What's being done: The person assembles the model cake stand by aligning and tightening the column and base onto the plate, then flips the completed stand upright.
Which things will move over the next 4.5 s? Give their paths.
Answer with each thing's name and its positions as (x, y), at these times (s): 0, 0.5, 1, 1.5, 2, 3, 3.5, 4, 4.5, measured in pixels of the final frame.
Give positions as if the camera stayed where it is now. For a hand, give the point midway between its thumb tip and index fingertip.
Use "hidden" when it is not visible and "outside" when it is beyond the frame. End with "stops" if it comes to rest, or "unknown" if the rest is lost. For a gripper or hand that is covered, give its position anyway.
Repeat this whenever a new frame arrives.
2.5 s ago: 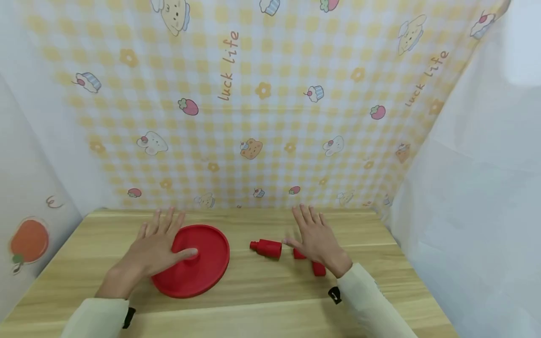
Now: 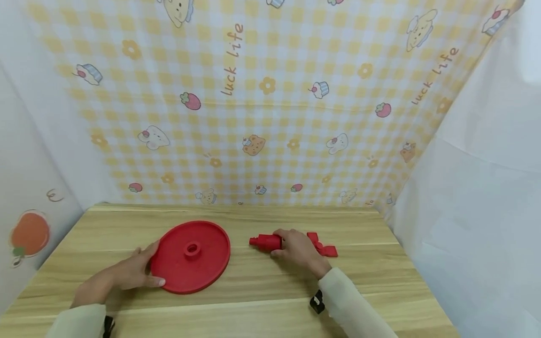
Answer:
red cylindrical column: (266, 242) (264, 232) (253, 230) (239, 229) (217, 234) (197, 239) (189, 240) stops
right hand: (269, 247) (261, 235) (251, 232) (235, 232) (212, 236) (190, 238) (180, 242) (180, 241) (184, 234)

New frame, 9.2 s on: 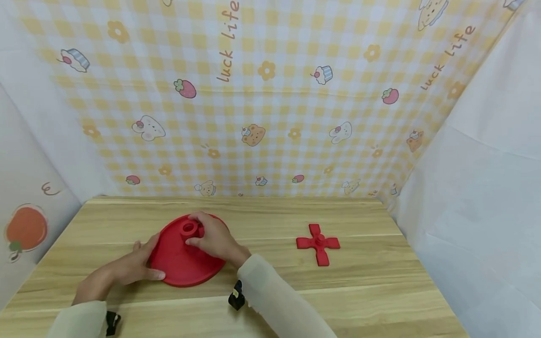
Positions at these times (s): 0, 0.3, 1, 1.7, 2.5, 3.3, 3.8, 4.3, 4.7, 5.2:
right hand: (181, 231) (182, 231) (181, 229) (181, 234) (181, 234) (220, 235) (280, 221) (330, 228) (330, 247) (328, 249)

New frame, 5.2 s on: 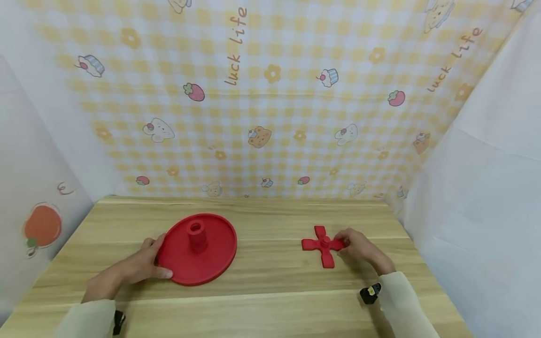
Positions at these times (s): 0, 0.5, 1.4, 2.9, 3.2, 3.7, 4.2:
red cross-shaped base: (324, 244) (320, 241) (293, 225) (239, 221) (227, 220) (211, 222) (199, 223)
right hand: (333, 251) (331, 246) (300, 222) (237, 212) (223, 208) (205, 208) (188, 211)

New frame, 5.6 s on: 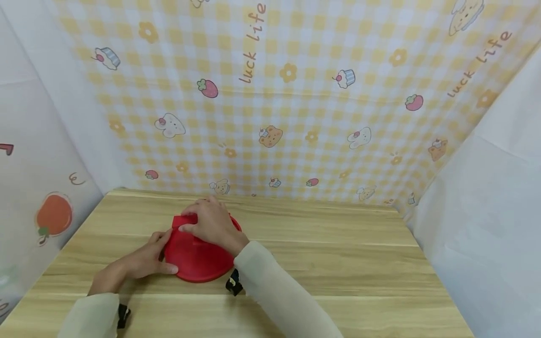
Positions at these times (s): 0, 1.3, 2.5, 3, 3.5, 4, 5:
red cross-shaped base: (191, 222) (202, 220) stops
right hand: (174, 223) (213, 233) (217, 210) (217, 218) (214, 229) (211, 234) (213, 205)

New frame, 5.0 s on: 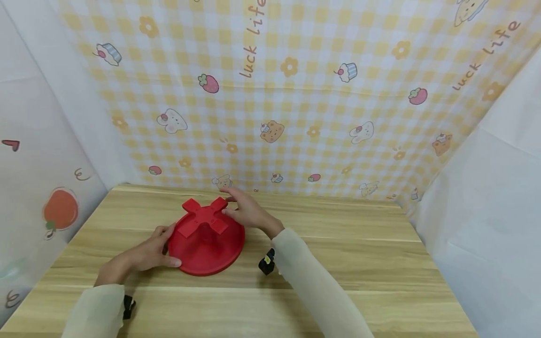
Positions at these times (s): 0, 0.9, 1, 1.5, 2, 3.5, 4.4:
right hand: (215, 201) (214, 218) (215, 219) (213, 227) (209, 228) (218, 223) (208, 236)

